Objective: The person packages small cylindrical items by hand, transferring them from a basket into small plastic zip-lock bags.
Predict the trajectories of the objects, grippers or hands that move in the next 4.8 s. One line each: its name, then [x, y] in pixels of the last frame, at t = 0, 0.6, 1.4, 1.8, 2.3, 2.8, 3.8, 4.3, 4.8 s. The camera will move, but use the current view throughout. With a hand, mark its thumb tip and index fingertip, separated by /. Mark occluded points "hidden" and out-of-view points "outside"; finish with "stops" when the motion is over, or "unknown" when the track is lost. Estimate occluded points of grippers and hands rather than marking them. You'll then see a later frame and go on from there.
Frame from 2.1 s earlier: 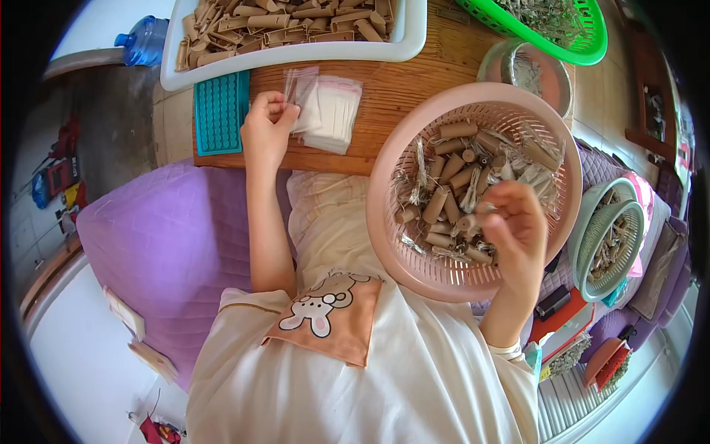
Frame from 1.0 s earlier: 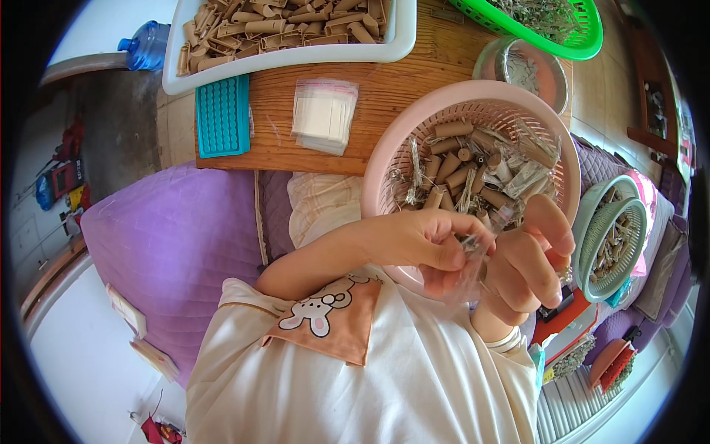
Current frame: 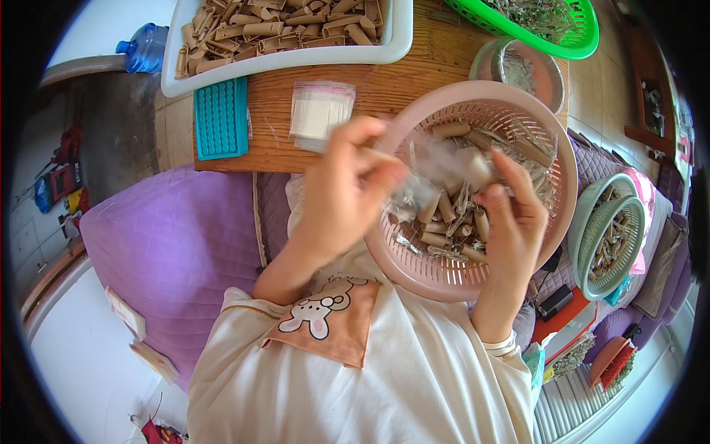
clear zip-lock bag: [419, 161] [299, 108] [371, 128] [407, 154] [414, 160] [420, 187] [455, 201] [463, 203] [458, 195]
cardboard tube with metal pin bundle: [475, 170] [484, 179] [443, 169] [462, 153] [443, 158] [431, 187] [461, 203] [469, 206] [460, 205]
left hand: [398, 167]/[379, 133] [290, 102]/[288, 95] [378, 167]/[367, 133] [399, 174]/[394, 141] [407, 185]/[405, 140] [429, 208]/[431, 159] [455, 221]/[458, 179] [455, 226]/[460, 178] [452, 240]/[457, 175]
right hand: [488, 185]/[493, 152] [503, 181]/[500, 159] [471, 182]/[473, 159] [484, 172]/[493, 150] [464, 167]/[468, 149] [456, 178]/[457, 167] [462, 228]/[477, 180] [493, 234]/[462, 171] [460, 225]/[441, 200]

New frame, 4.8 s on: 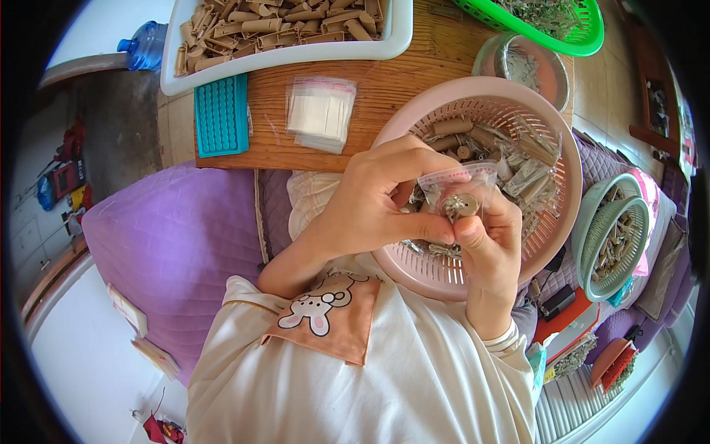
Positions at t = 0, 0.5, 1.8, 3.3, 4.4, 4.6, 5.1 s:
clear zip-lock bag: [457, 194] [451, 203] [436, 210] [447, 205] [454, 241] [496, 205] [522, 163]
cardboard tube with metal pin bundle: [459, 205] [448, 220] [439, 212] [442, 207] [456, 246] [496, 212] [520, 165]
left hand: [451, 240]/[456, 174] [426, 223]/[442, 210] [437, 242]/[445, 191] [368, 121]/[371, 115] [431, 200]/[433, 198] [341, 126]/[354, 133] [309, 111]/[292, 108]
right hand: [459, 226]/[441, 199] [420, 248]/[438, 195] [454, 215]/[438, 175] [469, 195]/[459, 184] [452, 213]/[494, 232] [510, 186]/[528, 210] [434, 205]/[446, 182]

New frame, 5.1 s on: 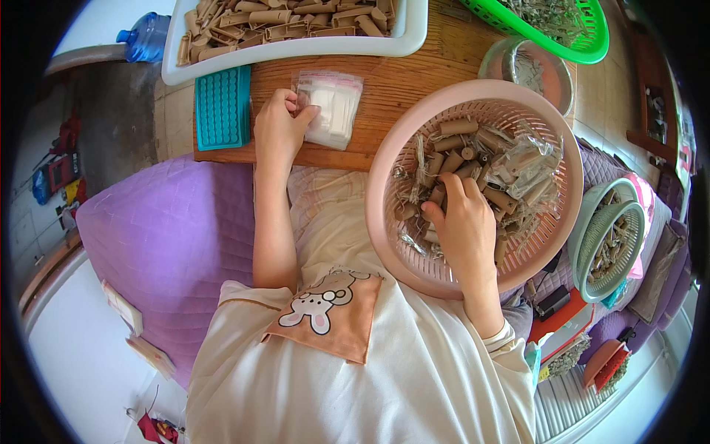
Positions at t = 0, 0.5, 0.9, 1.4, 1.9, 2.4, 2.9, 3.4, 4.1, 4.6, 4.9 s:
clear zip-lock bag: [326, 107] [306, 102] [289, 94] [406, 210] [418, 159] [461, 193] [453, 182] [441, 190] [450, 199] [463, 199] [456, 199]
cardboard tube with metal pin bundle: hidden [462, 198] [458, 193] [442, 193] [455, 176] [492, 166] [526, 193] [487, 188] [465, 193] [471, 189] [458, 188]
left hand: [312, 106]/[295, 103] [300, 104]/[281, 94] [291, 104]/[283, 102] [391, 216]/[424, 132] [414, 182]/[420, 184] [444, 191]/[446, 170] [440, 210]/[441, 170] [445, 210]/[448, 166] [455, 220]/[461, 177] [471, 209]/[471, 157] [468, 201]/[468, 151]
right hand: [437, 204]/[450, 181] [444, 219]/[462, 195] [443, 213]/[463, 193] [441, 206]/[458, 187] [454, 208]/[473, 176] [500, 187]/[506, 174] [532, 221]/[555, 193] [496, 206]/[509, 182] [481, 196]/[489, 174] [497, 187]/[500, 174] [482, 193]/[483, 177]

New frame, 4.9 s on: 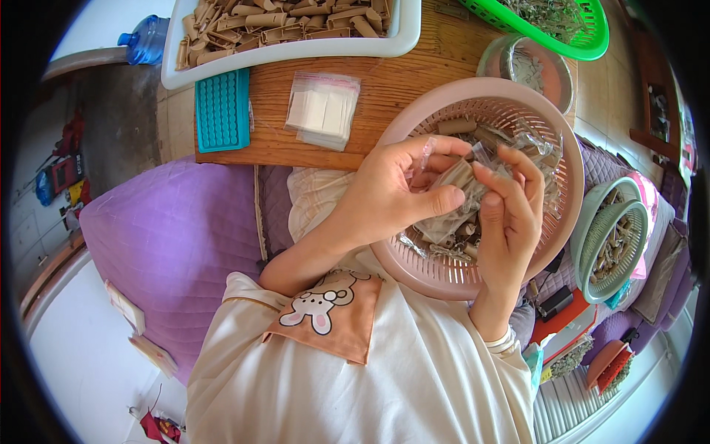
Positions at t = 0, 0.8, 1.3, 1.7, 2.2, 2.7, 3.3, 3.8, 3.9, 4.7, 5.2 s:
clear zip-lock bag: [453, 200] [450, 183] [453, 170] [443, 218] [444, 200] [451, 223] [480, 245] [531, 212] [547, 198] stops
cardboard tube with metal pin bundle: [455, 189] [448, 181] [442, 174] [441, 185] [439, 200] [445, 228] [475, 252] [524, 216] [542, 203] [543, 195] [543, 195]
left hand: [464, 202]/[465, 151] [457, 200]/[448, 142] [449, 186]/[436, 146] [443, 193]/[461, 184] [340, 105]/[338, 94] [440, 187]/[441, 183] [407, 169]/[420, 182] [380, 123]/[388, 136] [318, 93]/[333, 96] [278, 91]/[296, 101] [281, 93]/[292, 94]
right hand: [479, 193]/[480, 177] [479, 188]/[474, 148] [463, 187]/[457, 157] [450, 209]/[449, 186] [462, 215]/[457, 187] [504, 215]/[474, 185] [565, 256]/[516, 254] [553, 217]/[565, 194] [564, 199]/[584, 186] [575, 174]/[588, 160] [560, 157]/[584, 132]

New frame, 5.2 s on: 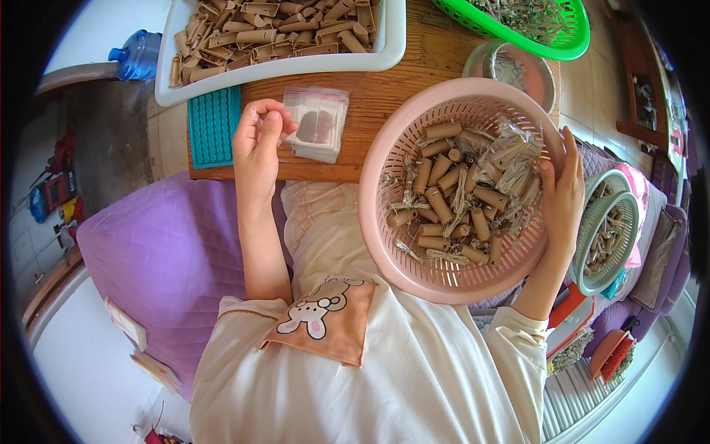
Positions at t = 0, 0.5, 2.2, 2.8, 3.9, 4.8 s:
clear zip-lock bag: hidden hidden [288, 115] [403, 206] [425, 173] [417, 192]
cardboard tube with metal pin bundle: hidden hidden [522, 178] [513, 164] [527, 183] [451, 195]
left hand: [274, 108]/[284, 109] [269, 110]/[280, 115] [276, 117]/[268, 113] [365, 204]/[393, 162] [406, 189]/[397, 152] [416, 211]/[415, 163]
right hand: [546, 156]/[568, 130] [535, 183]/[539, 166] [537, 183]/[512, 161] [530, 169]/[501, 145] [535, 198]/[542, 174] [460, 208]/[467, 186]

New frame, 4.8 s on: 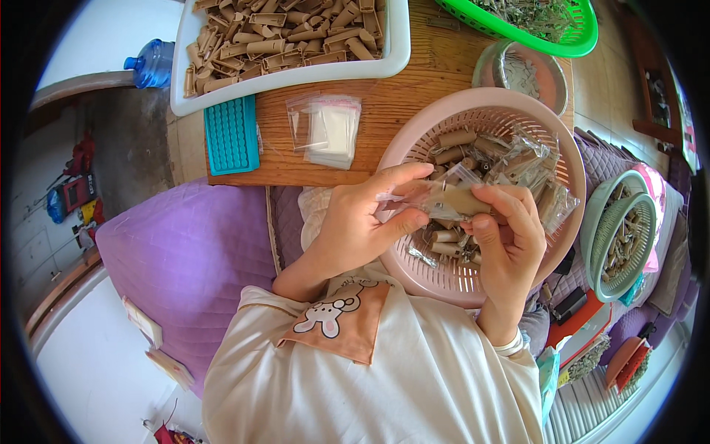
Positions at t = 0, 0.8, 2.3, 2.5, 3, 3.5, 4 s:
clear zip-lock bag: [427, 198] [426, 211] [411, 236] [417, 250] [411, 229] [444, 235] [456, 259]
cardboard tube with metal pin bundle: [460, 201] hidden [406, 241] [410, 253] [408, 233] [437, 237] [448, 261]
left hand: [426, 217]/[424, 168] [449, 229]/[445, 167] [388, 196]/[391, 188] [409, 211]/[419, 207] [370, 167]/[372, 162] [423, 211]/[419, 196] [430, 224]/[427, 219]
right hand: [470, 214]/[477, 191] [442, 224]/[452, 205] [421, 231]/[419, 209] [422, 231]/[419, 211] [434, 230]/[423, 209] [472, 233]/[446, 204] [513, 234]/[494, 255]

